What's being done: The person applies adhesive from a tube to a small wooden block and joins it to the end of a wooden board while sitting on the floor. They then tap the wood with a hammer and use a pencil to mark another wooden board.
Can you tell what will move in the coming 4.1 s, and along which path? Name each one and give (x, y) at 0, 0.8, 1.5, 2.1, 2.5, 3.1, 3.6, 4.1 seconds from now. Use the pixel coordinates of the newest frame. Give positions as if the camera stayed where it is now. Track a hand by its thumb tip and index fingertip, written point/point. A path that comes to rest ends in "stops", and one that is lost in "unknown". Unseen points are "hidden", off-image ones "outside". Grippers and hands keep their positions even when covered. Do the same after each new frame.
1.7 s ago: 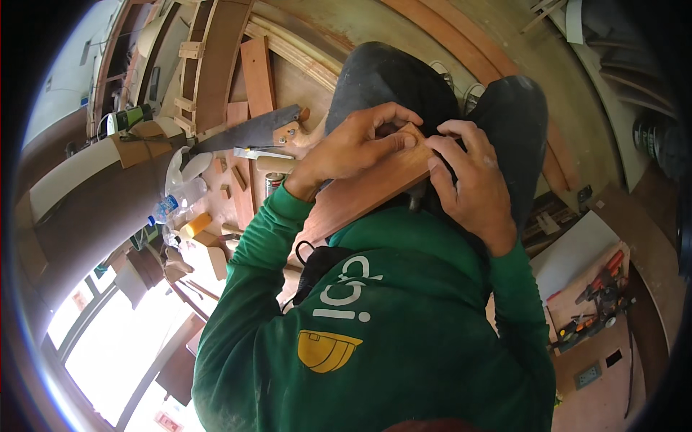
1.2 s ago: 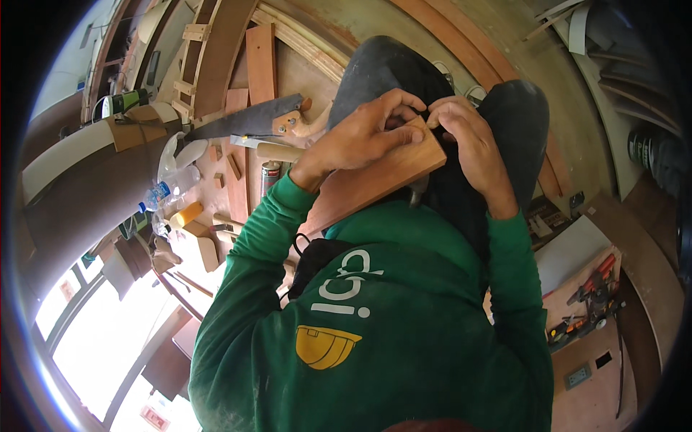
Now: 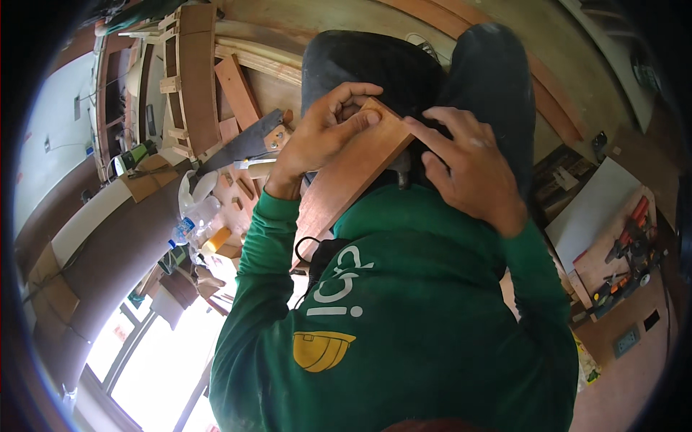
long reddish wooden board: (344, 181) (338, 194) (341, 190) (347, 187) (345, 189) (342, 190) (335, 226) (341, 205)
left hand: (376, 116)/(381, 91) (391, 128)/(401, 116) (396, 127)/(402, 120) (388, 129)/(395, 108) (396, 134)/(399, 123) (391, 130)/(396, 110) (413, 131)/(411, 115) (383, 124)/(395, 104)
right hand: (428, 155)/(414, 117) (426, 138)/(433, 94) (423, 136)/(434, 96) (425, 131)/(437, 93) (426, 132)/(437, 94) (429, 124)/(436, 95) (444, 118)/(443, 91) (433, 139)/(446, 104)

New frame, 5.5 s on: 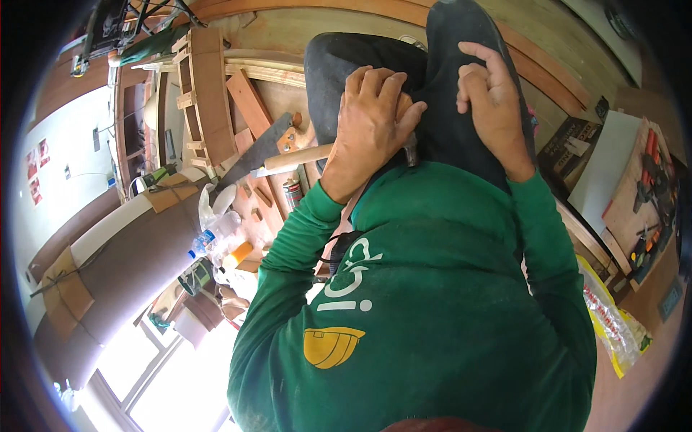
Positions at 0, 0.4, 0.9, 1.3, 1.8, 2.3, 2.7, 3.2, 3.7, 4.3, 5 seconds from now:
long reddish wooden board: (348, 211) (353, 208) (332, 190) (316, 177) (309, 178) (291, 204) (310, 195) (316, 199) (319, 203) (319, 203) (325, 217)
left hand: (419, 107)/(403, 76) (408, 117)/(378, 70) (385, 138)/(343, 77) (365, 141)/(368, 85) (362, 121)/(378, 89) (384, 104)/(369, 106) (401, 116)/(380, 101) (408, 117)/(386, 101) (407, 116)/(391, 116) (408, 108)/(392, 114) (329, 232)/(321, 214)
right hand: (463, 72)/(458, 50) (461, 74)/(455, 51) (455, 75)/(430, 45) (422, 81)/(389, 31) (407, 84)/(386, 34) (429, 78)/(410, 36) (430, 99)/(404, 49) (436, 119)/(416, 55) (435, 123)/(410, 59) (436, 123)/(409, 56) (442, 95)/(427, 64)

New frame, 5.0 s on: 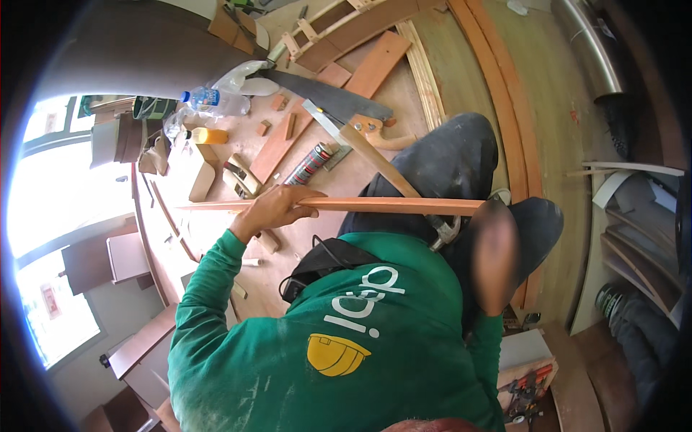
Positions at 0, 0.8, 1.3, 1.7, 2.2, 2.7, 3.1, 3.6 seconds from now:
long reddish wooden board: (324, 203) (189, 116) (269, 120) (277, 110) (286, 106) (289, 129) (303, 151) (332, 176)
claw hammer with wooden handle: (394, 176) (350, 150) (351, 189) (339, 199) stops
left hand: (316, 217)/(323, 197) (193, 136)/(180, 113) (252, 145)/(254, 112) (251, 144)/(249, 114) (248, 150)/(245, 121) (240, 180)/(234, 150) (259, 183)/(258, 156) (302, 192)/(314, 166)
right hand: (483, 234)/(498, 211) (356, 156)/(337, 140) (353, 185)/(350, 179) (344, 127)/(343, 122) (341, 126)/(342, 120) (328, 111)/(329, 105) (329, 109)/(330, 102) (460, 207)/(455, 201)

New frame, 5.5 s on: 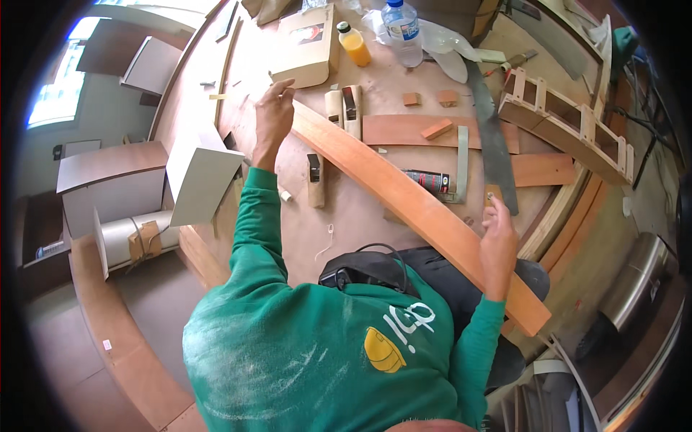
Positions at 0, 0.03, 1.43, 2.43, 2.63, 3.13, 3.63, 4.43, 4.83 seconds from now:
long reddish wooden board: (384, 181) (383, 182) (399, 201) (467, 240) (462, 234) (456, 232) (450, 225) (444, 220) (444, 217)
wooden hand plane: (348, 110) (348, 110) (535, 289) (533, 322) (536, 318) (540, 316) (549, 306) (542, 311) (544, 304)
left hand: (294, 89)/(294, 78) (297, 89)/(295, 78) (497, 287)/(503, 273) (509, 322)/(546, 291) stops
right hand: (493, 220)/(491, 198) (494, 224)/(493, 200) (526, 291)/(547, 268) (539, 327)/(544, 317) (544, 322)/(546, 311) (550, 318)/(550, 309) (557, 309)/(556, 300) (550, 314)/(551, 305) (552, 306)/(553, 297)

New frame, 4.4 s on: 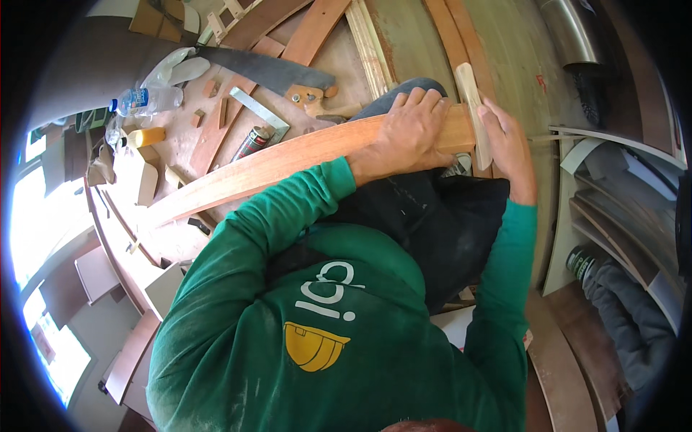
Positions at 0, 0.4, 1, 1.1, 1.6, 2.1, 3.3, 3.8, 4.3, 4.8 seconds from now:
long reddish wooden board: (297, 156) (297, 152) (300, 140) (345, 145) (364, 128) (342, 126) (297, 149) stops
wooden hand plane: (474, 116) (471, 108) (498, 130) (500, 134) (520, 146) (531, 150) (531, 174) (248, 132) (175, 138) (177, 147)
left hand: (449, 159)/(448, 103) (447, 159)/(448, 102) (466, 140)/(454, 91) (471, 119)/(447, 93) (459, 95)/(440, 89) (440, 76)/(436, 72) (462, 76)/(446, 73) (267, 172)/(241, 123) (184, 150)/(171, 138) (289, 146)/(274, 96)
right hand: (482, 108)/(483, 101) (477, 99)/(477, 93) (509, 123)/(499, 112) (513, 128)/(498, 115) (538, 145)/(515, 117) (546, 152)/(528, 124) (529, 176)/(521, 144) (335, 190)/(348, 144) (480, 183)/(474, 176) (505, 139)/(495, 125)

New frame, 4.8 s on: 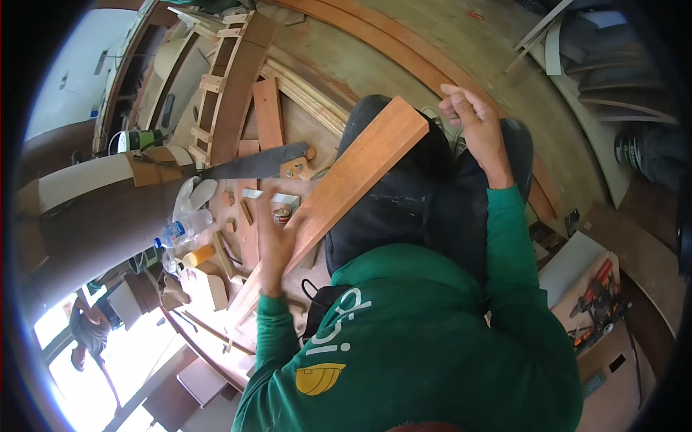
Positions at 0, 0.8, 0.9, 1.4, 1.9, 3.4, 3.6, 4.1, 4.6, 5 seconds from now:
long reddish wooden board: (324, 203) (291, 217) (282, 219) (316, 157) (313, 160) (306, 209) (308, 210) (311, 212) (311, 213) (305, 228)
pencil: hidden hidden hidden hidden hidden (409, 99) (411, 100) (410, 102) (410, 103) (430, 104)
left hand: (301, 214)/(267, 185) (389, 169)/(356, 122) (383, 167)/(357, 123) (356, 150)/(341, 144) (354, 145)/(341, 141) (392, 114)/(380, 101) (392, 114)/(379, 103) (395, 117)/(382, 106) (394, 119)/(382, 106) (393, 140)/(383, 108)
right hand: (453, 94)/(441, 88) (422, 103)/(414, 81) (442, 89)/(436, 80) (417, 97)/(405, 75) (408, 109)/(395, 78) (401, 104)/(398, 89) (402, 106)/(400, 90) (406, 107)/(403, 91) (407, 107)/(403, 90) (434, 108)/(434, 88)

